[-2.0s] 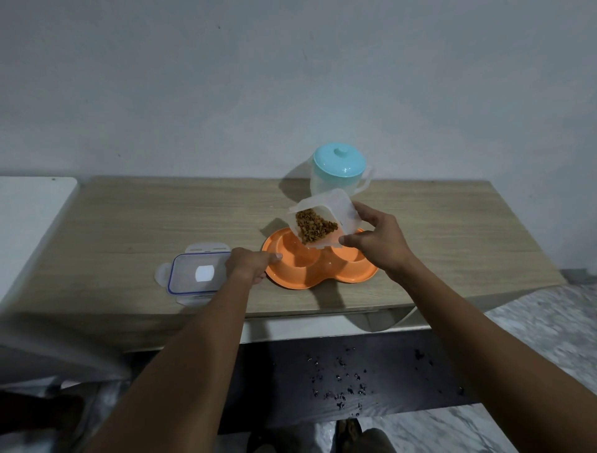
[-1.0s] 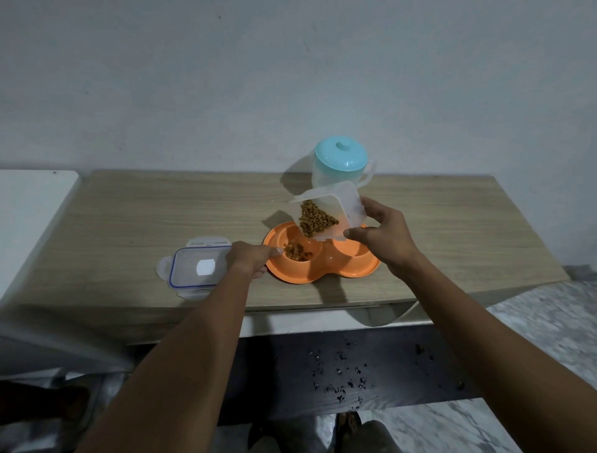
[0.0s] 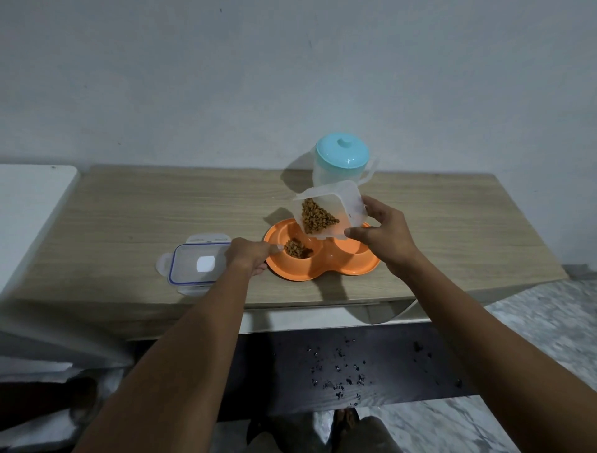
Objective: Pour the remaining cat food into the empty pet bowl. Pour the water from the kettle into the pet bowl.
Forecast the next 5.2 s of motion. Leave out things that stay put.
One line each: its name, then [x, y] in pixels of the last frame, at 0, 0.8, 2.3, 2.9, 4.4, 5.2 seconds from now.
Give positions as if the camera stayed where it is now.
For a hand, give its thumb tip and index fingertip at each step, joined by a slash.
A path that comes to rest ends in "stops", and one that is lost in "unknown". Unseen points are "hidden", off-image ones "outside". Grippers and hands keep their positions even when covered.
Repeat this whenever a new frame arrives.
clear plastic food box: [328, 210] [334, 209] [274, 186] stops
clear pitcher with turquoise lid: [340, 164] [340, 164] [340, 164] [345, 163] [425, 235] [424, 239]
left hand: [283, 246]/[265, 252] [284, 246]/[266, 251] [281, 249]/[273, 252] [281, 246]/[275, 253] [320, 260]/[273, 231] [317, 260]/[273, 231]
right hand: [347, 237]/[353, 199] [353, 230]/[356, 211] [350, 190]/[348, 188] [366, 148]/[371, 160] [425, 203]/[442, 215] [412, 210]/[436, 225]

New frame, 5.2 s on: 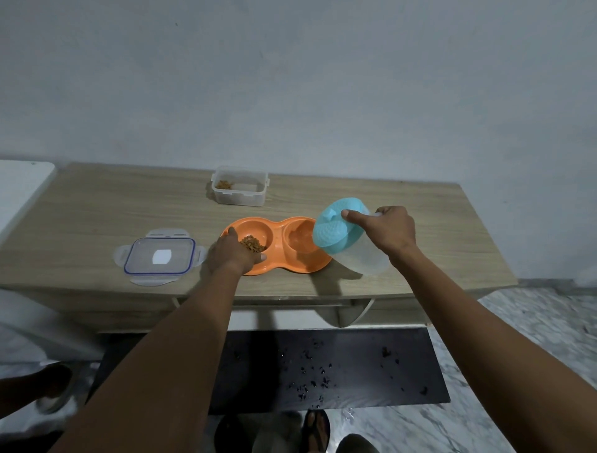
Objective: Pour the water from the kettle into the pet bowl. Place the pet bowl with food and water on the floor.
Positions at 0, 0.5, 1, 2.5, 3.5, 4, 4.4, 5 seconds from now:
clear pitcher with turquoise lid: [351, 236] [357, 236] [360, 234] [357, 228] [306, 168] [301, 169] [299, 174] [299, 174]
left hand: [266, 257]/[229, 228] [265, 257]/[227, 228] [267, 257]/[229, 229] [268, 258]/[229, 229] [269, 261]/[237, 245] [270, 260]/[239, 245] [271, 258]/[233, 238] [231, 235]/[231, 245]
right hand: [344, 210]/[370, 225] [348, 209]/[377, 223] [348, 206]/[377, 219] [362, 198]/[387, 216] [316, 152]/[327, 171] [320, 152]/[320, 169] [324, 210]/[338, 210] [322, 238]/[328, 244]

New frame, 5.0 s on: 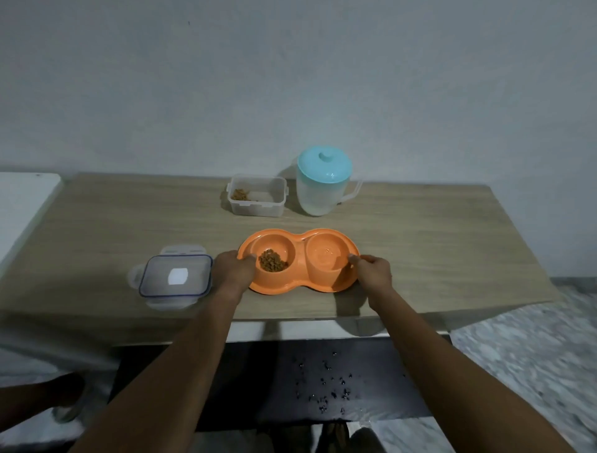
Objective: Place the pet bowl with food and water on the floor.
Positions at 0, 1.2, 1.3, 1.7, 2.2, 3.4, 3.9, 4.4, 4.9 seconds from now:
orange double pet bowl: [299, 261] outside outside outside outside [488, 311] [511, 313] stops
left hand: [252, 254]/[251, 264] [594, 281]/[558, 286] outside/[563, 270] outside outside/[591, 245] [465, 311]/[453, 306] [488, 310]/[476, 303] outside/[587, 258] outside/[582, 273]
right hand: [348, 253]/[354, 259] outside outside outside outside [502, 314]/[502, 313] [509, 311]/[511, 310] outside outside

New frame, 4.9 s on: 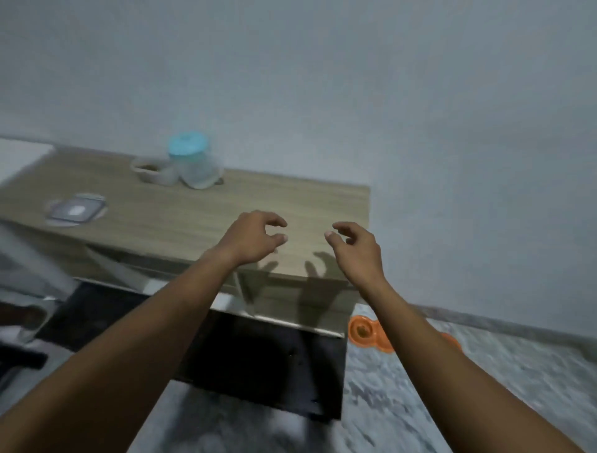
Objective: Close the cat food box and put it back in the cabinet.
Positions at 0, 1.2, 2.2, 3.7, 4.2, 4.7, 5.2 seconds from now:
clear plastic food box: [155, 170] [155, 170] hidden [125, 193] [120, 187] [124, 190] [110, 187]
clear lid with blue seal: [76, 210] [79, 215] [134, 160] [134, 189] [129, 185] [132, 189] [119, 185]
left hand: [287, 236]/[287, 225] [29, 204]/[28, 196] [90, 143]/[96, 144] [94, 177]/[94, 184] [79, 182]/[101, 161] [85, 191]/[106, 161] [78, 188]/[85, 174]
right hand: [329, 230]/[330, 224] [75, 207]/[92, 208] [123, 150]/[131, 151] [121, 186]/[130, 185] [93, 192]/[135, 164] [112, 200]/[133, 170] [94, 194]/[109, 170]

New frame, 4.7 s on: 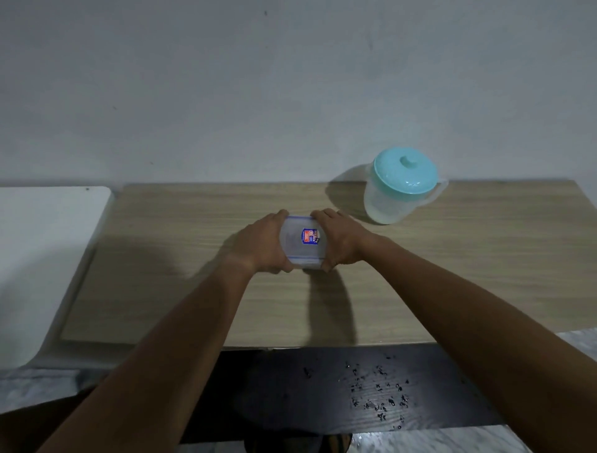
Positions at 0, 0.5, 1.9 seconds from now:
clear plastic food box: [304, 245] [309, 250] [310, 341]
clear lid with blue seal: [304, 238] [310, 245] [311, 343]
left hand: [289, 269]/[284, 211] [300, 272]/[286, 244] [301, 369]/[287, 346]
right hand: [321, 270]/[314, 214] [318, 273]/[330, 233] [320, 369]/[335, 339]

